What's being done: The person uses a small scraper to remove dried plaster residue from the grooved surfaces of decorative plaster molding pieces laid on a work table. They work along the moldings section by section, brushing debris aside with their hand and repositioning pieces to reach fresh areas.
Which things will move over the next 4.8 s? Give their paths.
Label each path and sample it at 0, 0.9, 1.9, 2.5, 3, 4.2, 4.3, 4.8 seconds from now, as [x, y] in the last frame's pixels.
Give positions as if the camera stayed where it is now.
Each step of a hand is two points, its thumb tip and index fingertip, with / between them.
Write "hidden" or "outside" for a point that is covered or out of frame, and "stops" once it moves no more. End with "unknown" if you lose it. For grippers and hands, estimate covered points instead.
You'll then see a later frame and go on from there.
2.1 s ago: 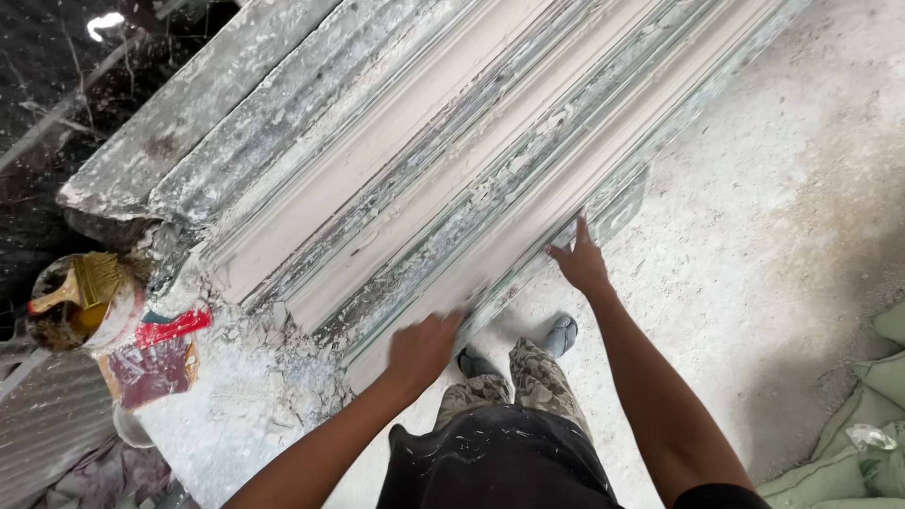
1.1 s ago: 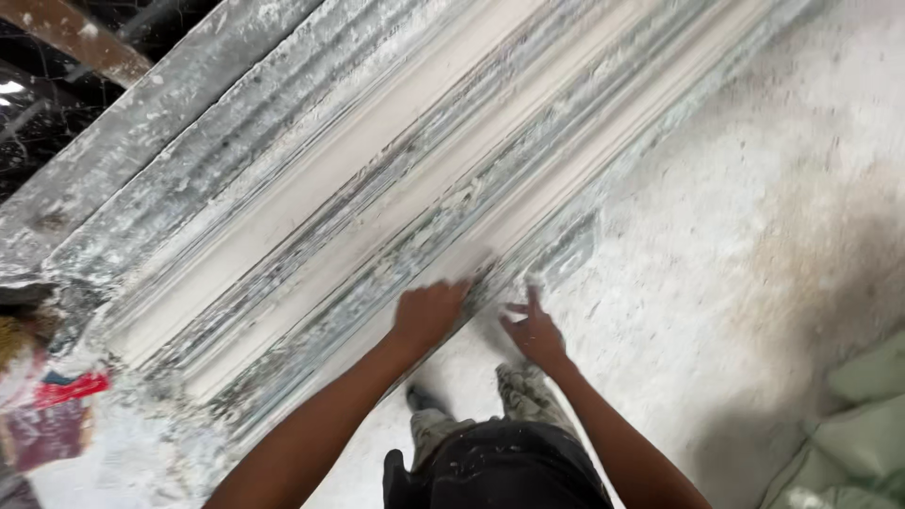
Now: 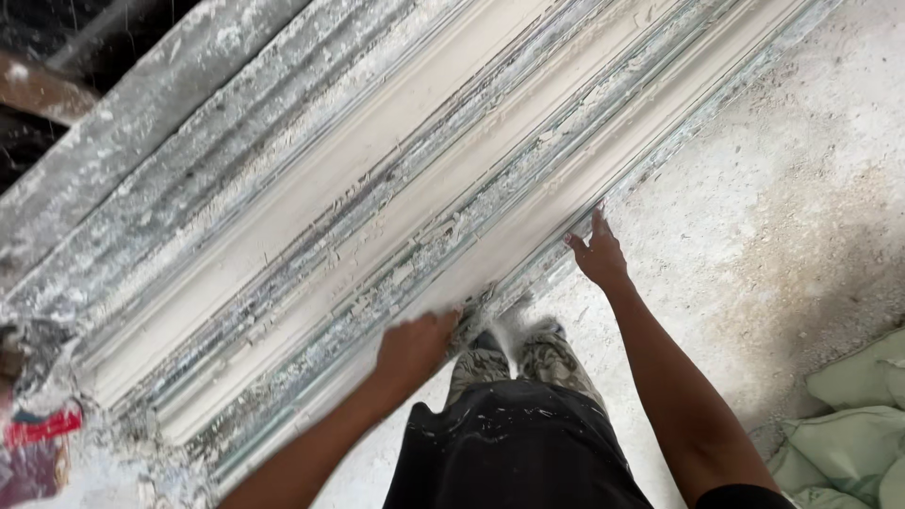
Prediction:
small plaster-coated metal scraper: [468, 308] [512, 275] [606, 188] [557, 213] [617, 155] [695, 99] [676, 120] [702, 96]
left hand: [447, 334]/[453, 314] [483, 308]/[491, 283] [585, 206]/[587, 194] [539, 239]/[541, 217] [607, 173]/[613, 155] [669, 127]/[680, 100] [655, 146]/[666, 116] [686, 122]/[692, 94]
right hand: [559, 233]/[596, 199] [562, 231]/[596, 205] [576, 248]/[605, 213] [681, 116]/[715, 86] [686, 111]/[725, 75] [753, 52]/[789, 20] [764, 47]/[795, 17] [759, 57]/[795, 19]

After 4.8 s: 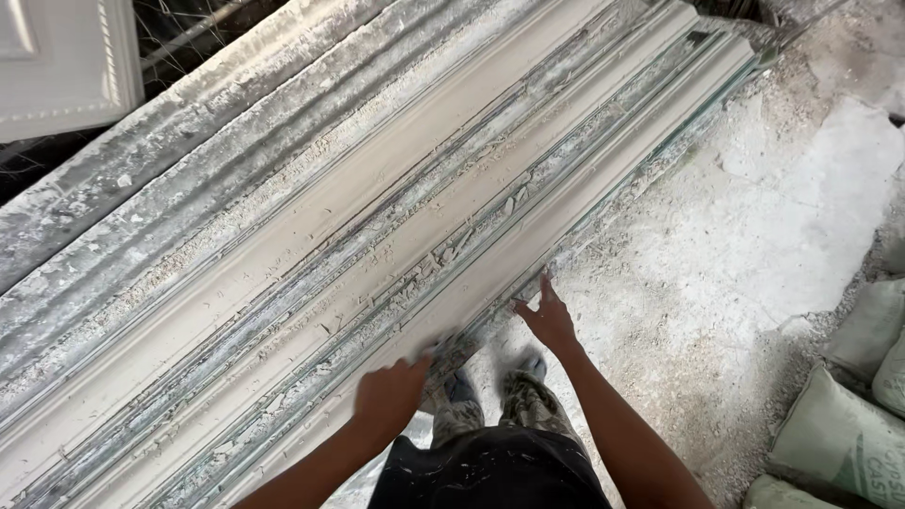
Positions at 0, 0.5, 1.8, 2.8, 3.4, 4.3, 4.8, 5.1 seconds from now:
small plaster-coated metal scraper: [440, 353] [479, 317] [535, 276] [410, 500] outside outside outside outside
left hand: [421, 383]/[431, 351] [473, 333]/[480, 310] [537, 296]/[515, 274] [423, 503]/[418, 502] outside outside outside outside
right hand: [511, 302]/[544, 265] [510, 318]/[540, 280] [585, 233]/[596, 239] [456, 462]/[420, 456] outside outside outside outside

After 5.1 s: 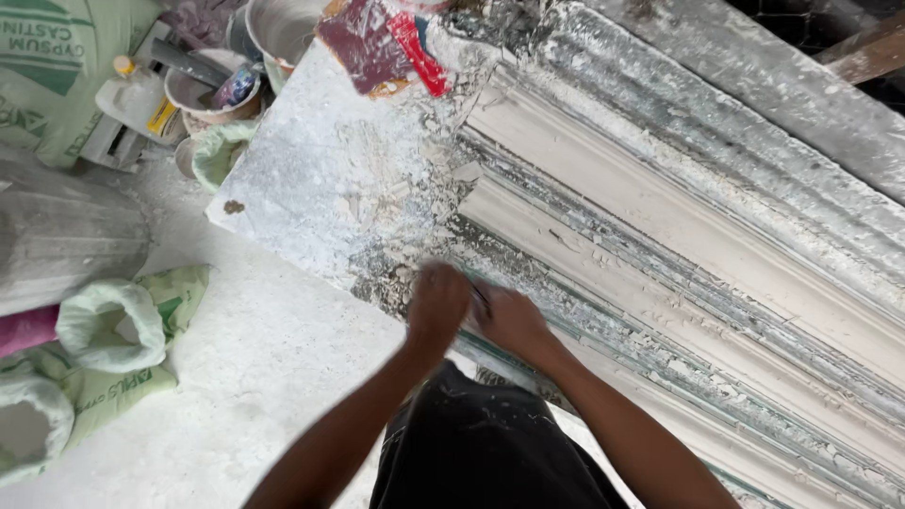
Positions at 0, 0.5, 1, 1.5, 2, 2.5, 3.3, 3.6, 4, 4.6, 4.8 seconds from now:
small plaster-coated metal scraper: [477, 294] [492, 285] [457, 278] [498, 295] [529, 331] [584, 360] [591, 361] [783, 463] [570, 340] [646, 388] [754, 461]
left hand: [449, 298]/[449, 282] [441, 316]/[439, 290] [457, 295]/[459, 294] [488, 302]/[511, 294] [487, 324]/[519, 321] [549, 353]/[565, 355] [572, 360]/[592, 357] [767, 463]/[760, 458] [558, 343]/[567, 317] [607, 376]/[639, 383] [727, 459]/[746, 464]
right hand: [479, 307]/[478, 287] [497, 306]/[498, 306] [497, 330]/[485, 321] [653, 428]/[719, 460] [635, 435]/[695, 462] [646, 440]/[687, 451] [702, 446]/[748, 469] [703, 459]/[751, 476] [703, 456]/[754, 479] [714, 469]/[762, 489] [706, 469]/[749, 488]

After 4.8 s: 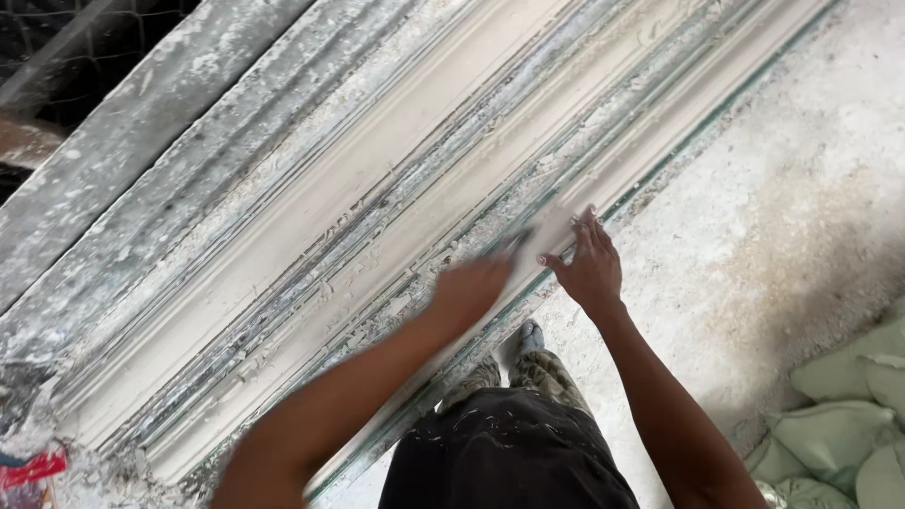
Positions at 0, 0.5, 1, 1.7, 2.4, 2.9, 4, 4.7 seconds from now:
small plaster-coated metal scraper: [511, 249] [501, 245] [655, 93] [635, 88] outside [633, 93] outside outside
left hand: [498, 276]/[511, 257] [470, 270]/[487, 246] [635, 113]/[639, 103] [628, 107]/[618, 100] [739, 5]/[733, 5] [640, 96]/[610, 92] outside outside
right hand: [541, 261]/[578, 222] [614, 208]/[635, 182] [655, 167]/[681, 133] [689, 100]/[736, 43] [693, 111]/[716, 62] [780, 11]/outside [797, 11]/outside outside

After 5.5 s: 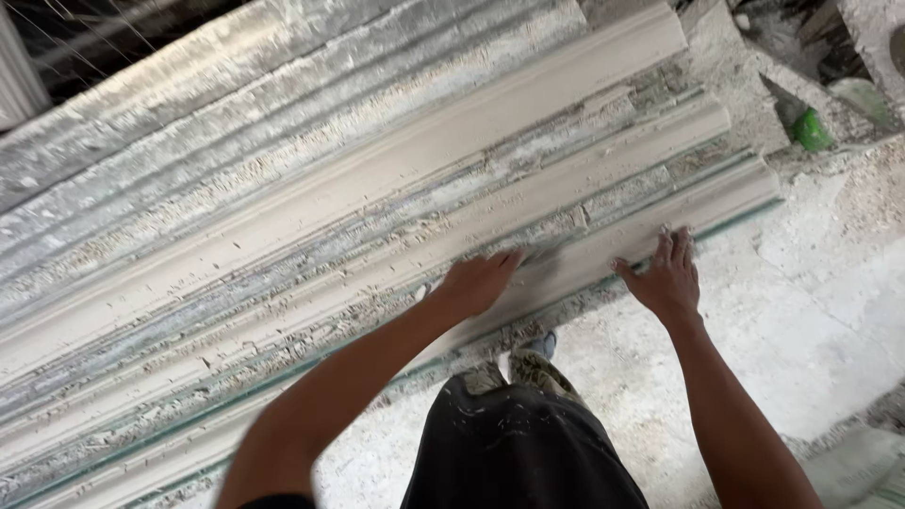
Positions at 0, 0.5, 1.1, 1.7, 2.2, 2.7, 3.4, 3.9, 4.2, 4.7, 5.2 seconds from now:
small plaster-coated metal scraper: [520, 253] [584, 246] [566, 256] [541, 261] [637, 215] [658, 189] [397, 385] outside outside outside outside
left hand: [497, 279]/[522, 248] [558, 271]/[574, 263] [540, 276]/[561, 258] [540, 280]/[537, 270] [626, 233]/[628, 226] [658, 194]/[645, 182] [418, 400]/[400, 399] outside outside outside outside
right hand: [615, 265]/[669, 227] [613, 265]/[669, 228] [602, 274]/[658, 245] [694, 222]/[743, 189] [690, 228]/[734, 198] [689, 227]/[730, 198] [542, 252]/[543, 254] outside outside outside outside

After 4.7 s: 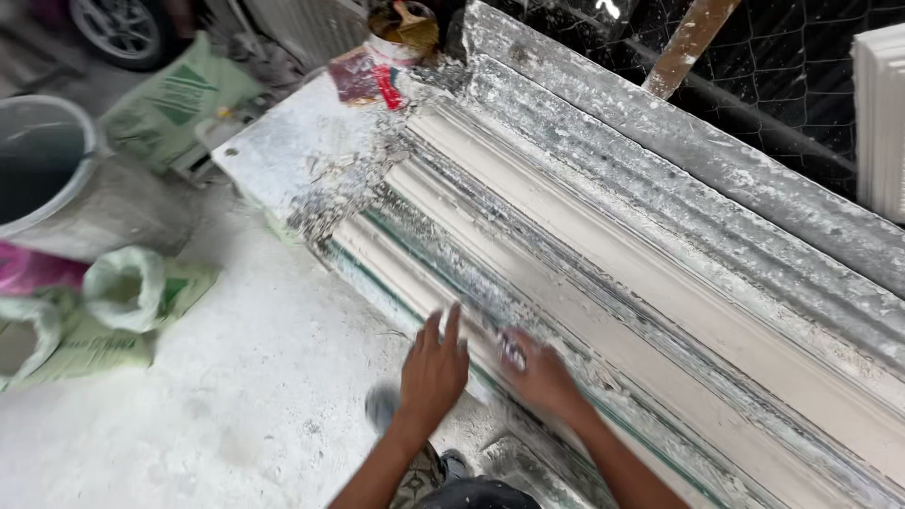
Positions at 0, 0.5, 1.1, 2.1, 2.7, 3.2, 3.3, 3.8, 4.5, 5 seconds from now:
small plaster-coated metal scraper: [511, 349] [547, 298] [486, 260] [421, 203] [424, 185] [539, 292] [480, 249] [505, 262] [549, 294] [561, 293]
left hand: [467, 348]/[456, 307] [527, 292]/[525, 290] [458, 262]/[457, 261] [409, 217]/[424, 229] [409, 183]/[424, 181] [502, 281]/[529, 290] [448, 235]/[472, 241] [482, 247]/[493, 256] [526, 286]/[543, 291] [546, 287]/[546, 282]
right hand: [504, 359]/[508, 328] [542, 302]/[544, 283] [483, 257]/[479, 228] [414, 202]/[416, 205] [612, 406]/[643, 408] [603, 413]/[642, 422] [597, 411]/[636, 424] [595, 411]/[635, 427] [588, 402]/[622, 416] [678, 477]/[710, 484]

